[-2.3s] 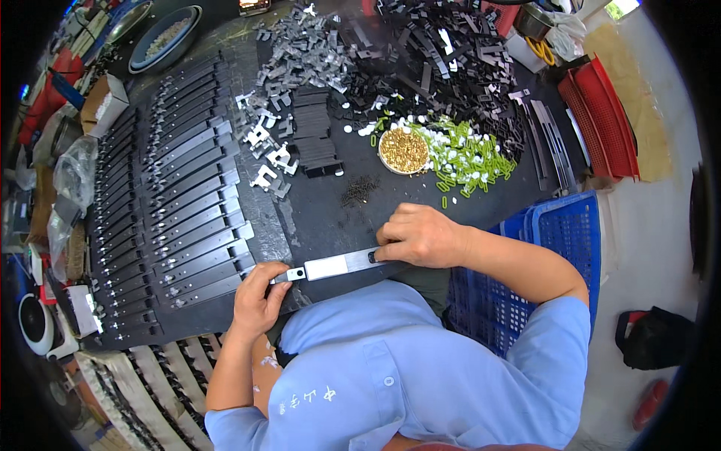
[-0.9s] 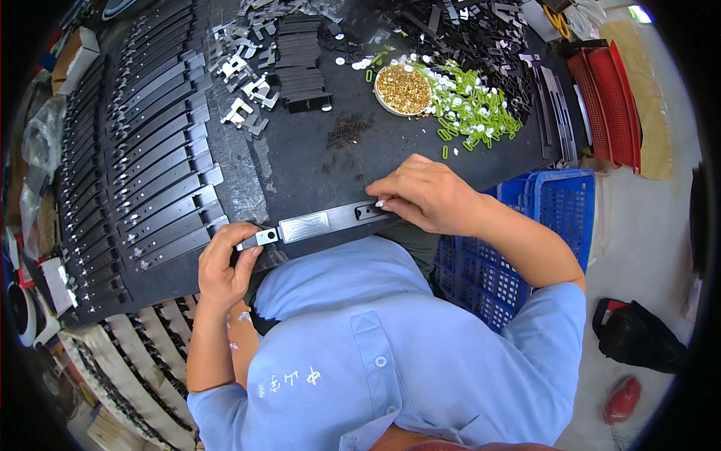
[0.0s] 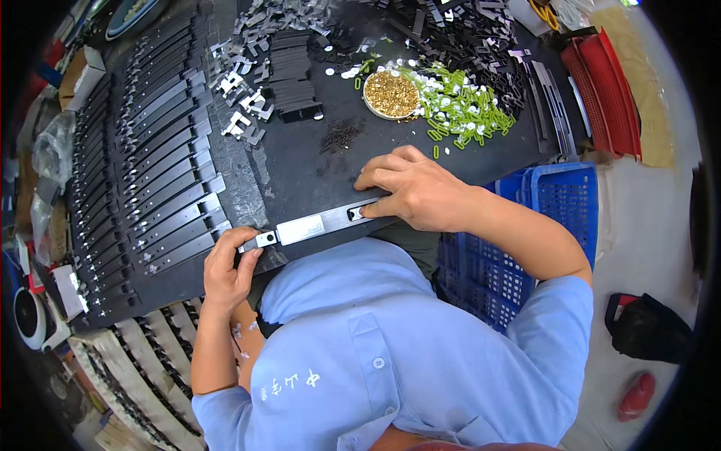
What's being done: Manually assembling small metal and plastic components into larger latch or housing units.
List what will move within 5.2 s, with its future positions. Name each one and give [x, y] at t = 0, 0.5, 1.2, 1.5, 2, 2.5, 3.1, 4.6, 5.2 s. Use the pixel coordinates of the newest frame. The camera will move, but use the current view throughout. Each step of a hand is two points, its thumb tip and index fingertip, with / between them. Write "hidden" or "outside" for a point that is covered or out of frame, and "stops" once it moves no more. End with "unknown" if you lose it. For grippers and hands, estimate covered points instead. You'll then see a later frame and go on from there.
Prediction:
long dark metal latch housing: [336, 219] [313, 227] [321, 213] [340, 168] [373, 102] [338, 163] [400, 141] [355, 210] [360, 203]
small black flat insert: hidden hidden hidden hidden hidden [335, 192] [355, 204] hidden hidden
left hand: [259, 249]/[252, 235] [252, 248]/[247, 229] [245, 217]/[285, 173] [295, 171]/[302, 143] [300, 115]/[299, 107] [346, 209]/[342, 187] [358, 226]/[353, 188] [311, 229]/[317, 214] [320, 247]/[328, 209]
right hand: [391, 212]/[371, 212] [394, 223]/[364, 206] [383, 240]/[383, 222] [393, 205]/[405, 203] [400, 157]/[392, 116] [363, 204]/[362, 188] [362, 206]/[360, 191] [403, 215]/[390, 185] [407, 217]/[397, 182]

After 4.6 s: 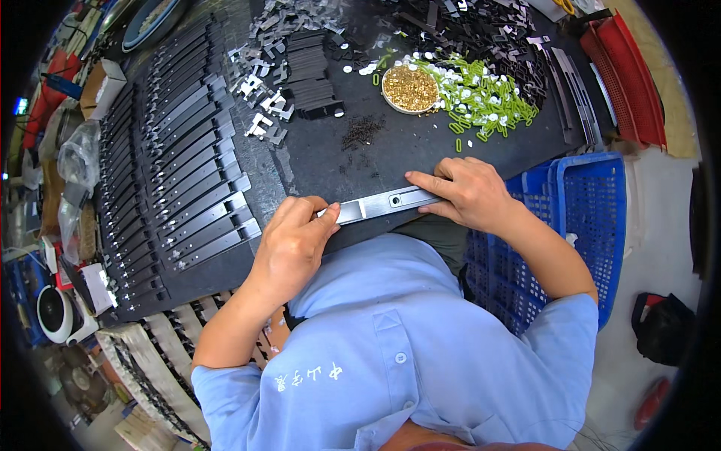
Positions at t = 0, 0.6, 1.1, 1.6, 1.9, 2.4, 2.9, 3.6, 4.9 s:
long dark metal latch housing: [377, 205] [384, 198] [230, 266] [214, 261] stops
small silver metal bracket: hidden hidden hidden hidden hidden hidden [297, 177] [321, 209] [352, 218]
left hand: [335, 225]/[339, 210] [344, 242]/[351, 205] [199, 297]/[188, 289] [187, 277]/[159, 253] [240, 218]/[228, 185] [260, 144]/[262, 123] [272, 184]/[293, 165] [314, 224]/[317, 200] [347, 228]/[347, 210]
right hand: [427, 210]/[413, 179] [430, 211]/[419, 176] [358, 240]/[342, 209] [503, 106]/[502, 100] [492, 104]/[494, 99] [496, 94]/[491, 89] [491, 102]/[486, 84] [447, 165]/[449, 158] [391, 177]/[388, 169]

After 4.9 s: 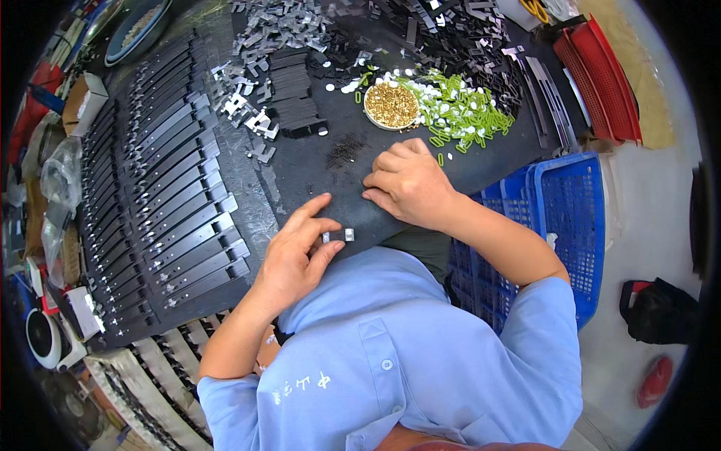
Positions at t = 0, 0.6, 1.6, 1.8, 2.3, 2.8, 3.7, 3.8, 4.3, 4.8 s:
small silver metal bracket: [339, 236] [334, 241] [335, 233] [335, 231] [325, 235] [340, 216] [361, 194] [364, 205] [361, 208] [360, 210]
left hand: [335, 246]/[335, 229] [334, 252]/[332, 235] [342, 243]/[336, 233] [340, 239]/[338, 218] [335, 244]/[335, 229] [348, 221]/[344, 206] [355, 202]/[357, 181] [359, 216]/[356, 193] [349, 216]/[347, 182] [344, 213]/[351, 199]
right hand: [374, 194]/[372, 186] [380, 189]/[375, 182] [355, 227]/[354, 224] [355, 227]/[351, 221] [346, 232]/[348, 229] [399, 115]/[403, 108] [378, 176]/[375, 168] [373, 185]/[369, 179] [386, 205]/[364, 200] [408, 59]/[420, 50]

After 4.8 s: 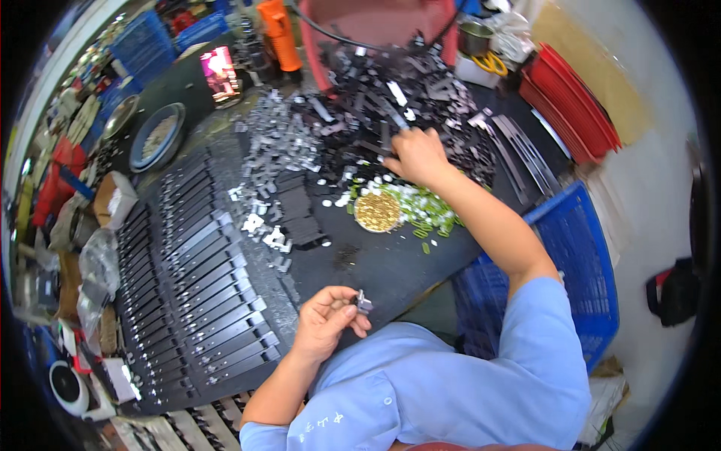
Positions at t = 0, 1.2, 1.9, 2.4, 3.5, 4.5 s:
small silver metal bracket: [362, 302] [336, 309] [347, 314] [377, 309] [386, 310] [322, 314]
flat metal latch strip with hole: hidden [347, 302] [361, 307] [415, 303] [423, 304] [360, 286]
small black plastic slider: hidden hidden hidden hidden [434, 264] [394, 274]
left hand: [350, 306]/[354, 294] [342, 311]/[339, 294] [347, 316]/[348, 303] [380, 313]/[382, 302] [385, 316]/[394, 301] [326, 316]/[321, 303]
right hand: [389, 160]/[398, 149] [368, 316]/[348, 294] [367, 316]/[360, 300] [421, 276]/[416, 258] [436, 271]/[432, 259] [403, 281]/[384, 257]

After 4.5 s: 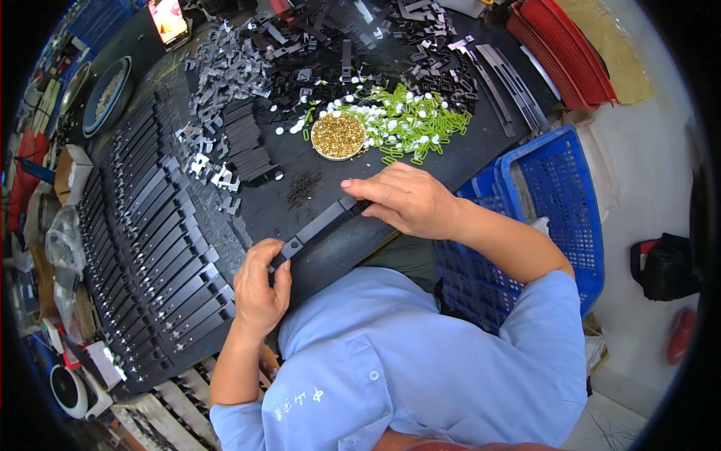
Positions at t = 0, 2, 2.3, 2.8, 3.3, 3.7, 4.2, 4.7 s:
long dark metal latch housing: [489, 88] [382, 211] [366, 230] [392, 225] [357, 234] [364, 232] stops
small silver metal bracket: [278, 259] [258, 276] [241, 287] [275, 303] [272, 278] stops
flat metal latch strip with hole: [319, 223] [305, 252] [290, 267] [314, 280] [288, 270] [289, 272] [287, 271] [284, 269]
small black plastic slider: [358, 207] [401, 201] [388, 221] [375, 225] [365, 230] [366, 232] [363, 230] [360, 229]
left hand: [284, 261]/[276, 247] [263, 282]/[257, 269] [248, 290]/[243, 278] [284, 307]/[276, 293] [278, 280]/[275, 269] stops
right hand: [370, 216]/[344, 186] [411, 212]/[390, 185] [393, 236]/[373, 209] [353, 267]/[321, 258] [379, 213]/[372, 199] [415, 149]/[414, 144] [402, 152]/[397, 146] [411, 146]/[411, 143]

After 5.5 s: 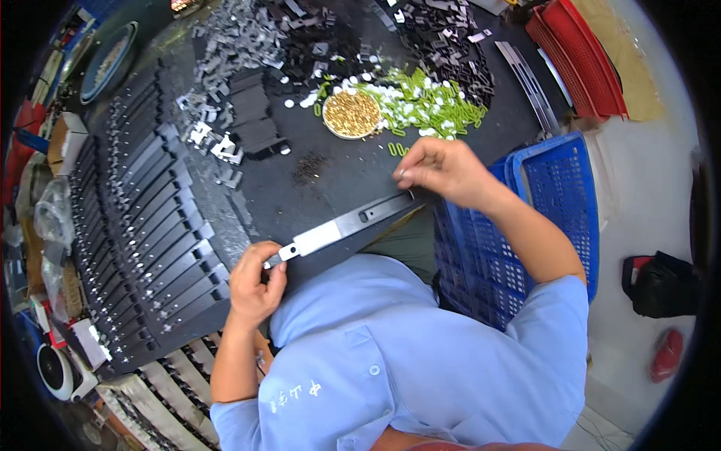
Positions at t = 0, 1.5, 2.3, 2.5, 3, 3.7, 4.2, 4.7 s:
long dark metal latch housing: [360, 219] [353, 218] [347, 223] [346, 220] [317, 234] [313, 234] [313, 234] [308, 214]
small silver metal bracket: [274, 260] [260, 248] [268, 249] [270, 244] [243, 249] [258, 250] [270, 251] [284, 221]
small black plastic slider: [372, 213] [373, 213] [367, 217] [366, 214] [339, 232] [336, 233] hidden hidden
left hand: [280, 262]/[276, 249] [272, 255]/[267, 236] [274, 258]/[271, 241] [277, 255]/[274, 238] [259, 258]/[258, 242] [252, 256]/[251, 246] [242, 246]/[256, 221] [237, 210]/[295, 184]
right hand: [405, 173]/[400, 168] [393, 221]/[377, 213] [386, 226]/[376, 207] [403, 217]/[381, 196] [388, 246]/[346, 233] [382, 250]/[342, 234] [372, 259]/[371, 240] [358, 248]/[365, 240]

